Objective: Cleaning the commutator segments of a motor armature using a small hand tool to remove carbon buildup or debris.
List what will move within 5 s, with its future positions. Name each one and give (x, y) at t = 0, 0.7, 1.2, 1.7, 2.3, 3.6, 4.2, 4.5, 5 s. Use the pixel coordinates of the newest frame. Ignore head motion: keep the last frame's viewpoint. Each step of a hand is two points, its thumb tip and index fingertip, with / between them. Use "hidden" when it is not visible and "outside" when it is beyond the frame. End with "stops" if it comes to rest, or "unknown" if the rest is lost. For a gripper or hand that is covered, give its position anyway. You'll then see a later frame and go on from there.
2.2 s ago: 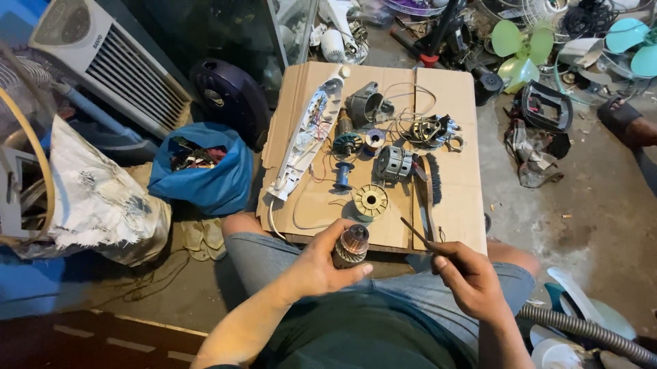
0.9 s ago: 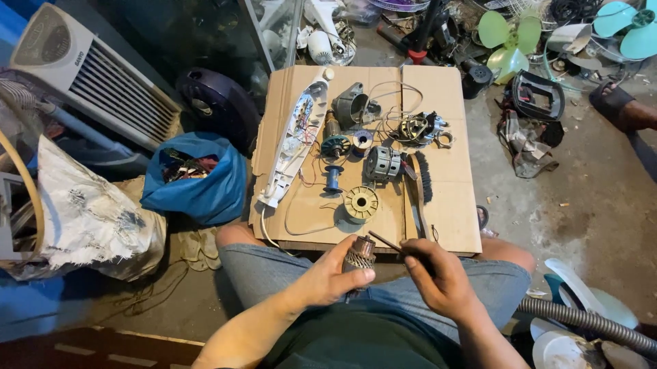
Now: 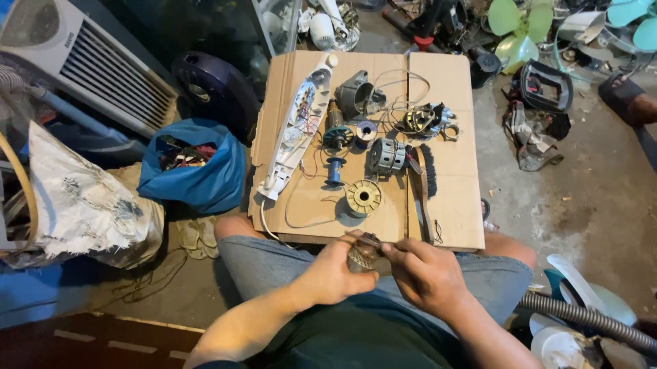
motor armature with copper commutator: (363, 253) (361, 253) (359, 249) (350, 240) (349, 239) (359, 247) (356, 244) (353, 241) (351, 238)
left hand: (376, 275)/(379, 257) (375, 273)/(375, 253) (374, 268)/(371, 243) (365, 259)/(360, 229) (364, 258)/(357, 233) (372, 268)/(368, 251) (376, 266)/(366, 247) (369, 266)/(363, 230) (366, 262)/(359, 235)
right hand: (393, 264)/(384, 247) (391, 254)/(384, 242) (389, 253)/(386, 245) (390, 263)/(383, 248) (386, 256)/(380, 245) (382, 248)/(397, 255) (384, 256)/(378, 249) stops

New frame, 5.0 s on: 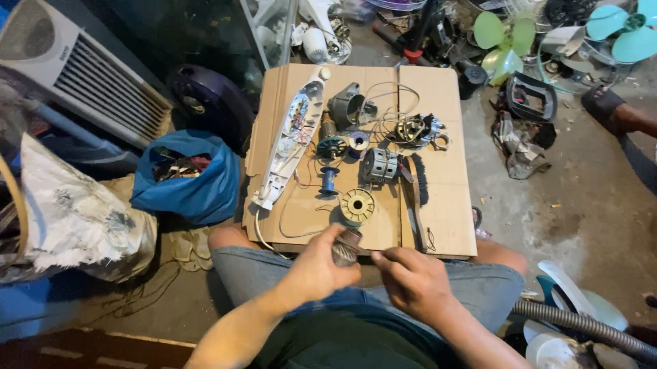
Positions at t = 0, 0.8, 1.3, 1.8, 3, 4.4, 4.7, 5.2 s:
motor armature with copper commutator: (346, 248) (350, 253) (343, 253) (350, 258) (346, 252) (342, 250) (340, 249) (339, 213)
thin metal hand file: (363, 251) (363, 248) (364, 254) (364, 254) (357, 242) (367, 252) (366, 253) (408, 209)
left hand: (361, 272)/(354, 245) (368, 273)/(358, 250) (358, 274)/(356, 255) (363, 280)/(364, 269) (356, 273)/(353, 250) (354, 272)/(343, 229) (353, 271)/(343, 229) (354, 231)/(344, 210)
right hand: (382, 266)/(374, 256) (375, 261)/(375, 256) (382, 269)/(375, 258) (378, 268)/(372, 259) (368, 258)/(379, 261) (378, 265)/(377, 259) (380, 268)/(378, 263) (418, 226)/(416, 219)

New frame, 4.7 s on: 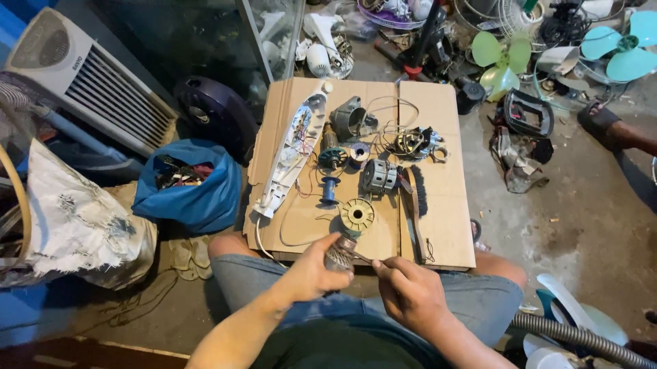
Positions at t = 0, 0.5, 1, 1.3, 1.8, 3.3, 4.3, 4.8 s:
motor armature with copper commutator: (340, 255) (339, 220) (357, 205) (360, 207) (360, 207) (363, 205) stops
thin metal hand file: (365, 258) (408, 217) (391, 215) (383, 213) (382, 210) (377, 211) (371, 207) (369, 198)
left hand: (353, 277)/(343, 236) (354, 238)/(345, 217) (363, 218)/(357, 204) (367, 221)/(363, 204) (366, 222)/(361, 203) (369, 219)/(365, 206) (368, 216)/(359, 198) (374, 218)/(361, 204)
right hand: (380, 274)/(377, 268) (417, 234)/(415, 227) (401, 237)/(396, 221) (391, 231)/(385, 218) (395, 229)/(389, 217) (385, 231)/(381, 216) (381, 226)/(376, 217) (374, 215)/(372, 207)

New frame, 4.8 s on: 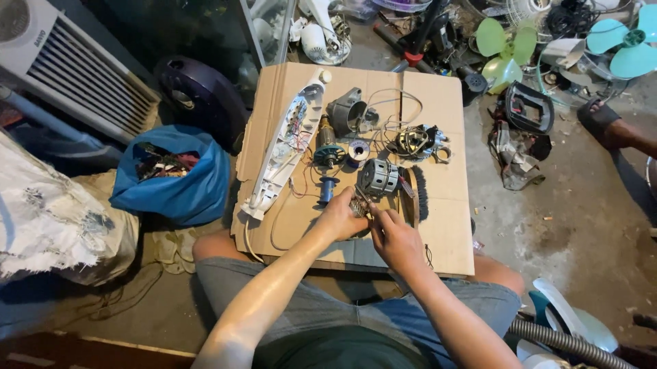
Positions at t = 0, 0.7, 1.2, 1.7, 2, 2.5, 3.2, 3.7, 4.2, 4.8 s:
thin metal hand file: (368, 203) (370, 205) (367, 202) (367, 205) (367, 208) (367, 205) (377, 216) (374, 210) (375, 210) (373, 203)
right hand: (372, 222)/(370, 212) (376, 225)/(369, 212) (374, 225)/(370, 212) (376, 227)/(369, 218) (373, 228)/(369, 219) (368, 224)/(367, 215) (385, 234)/(377, 220) (385, 228)/(377, 218) (387, 232)/(379, 220) (381, 223)/(375, 212)

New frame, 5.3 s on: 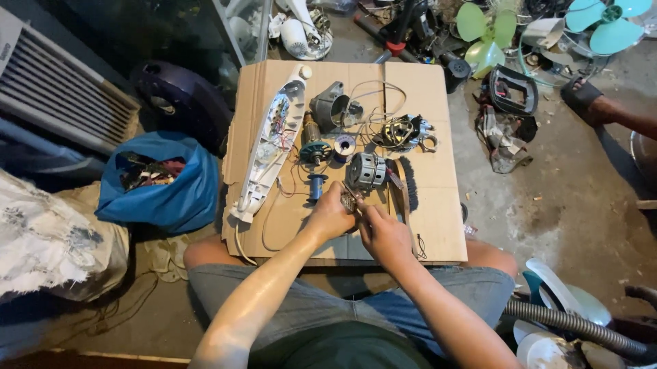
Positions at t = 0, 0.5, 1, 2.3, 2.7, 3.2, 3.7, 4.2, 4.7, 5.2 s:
thin metal hand file: (355, 199) (360, 206) (365, 211) (371, 212) (364, 197) (361, 195) (362, 198) (359, 195) (359, 194) (360, 207)
right hand: (363, 219)/(359, 210) (371, 228)/(364, 216) (378, 234)/(370, 228) (378, 226)/(373, 219) (374, 214)/(367, 207) (370, 210)/(364, 205) (372, 215)/(367, 210) (371, 212)/(365, 207) (369, 211)/(363, 205) (369, 224)/(362, 215)

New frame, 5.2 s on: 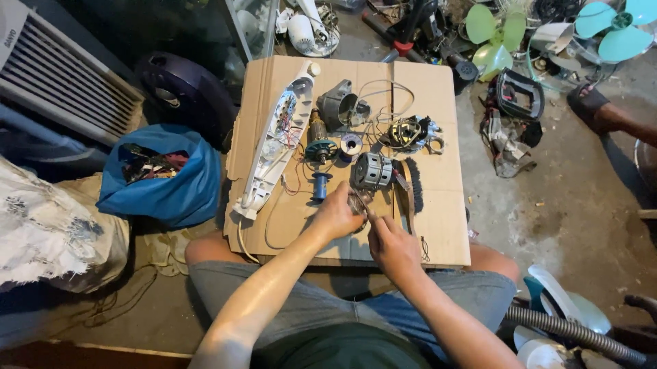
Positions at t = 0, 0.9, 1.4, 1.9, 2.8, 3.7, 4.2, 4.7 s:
thin metal hand file: (366, 210) (364, 198) (367, 208) (376, 219) (366, 197) (370, 200) (390, 223) (379, 210)
right hand: (375, 227)/(368, 219) (371, 217)/(368, 207) (374, 223)/(368, 212) (384, 237)/(379, 229) (376, 216)/(370, 209) (378, 221)/(376, 217) (398, 242)/(395, 234) (386, 225)/(382, 219)

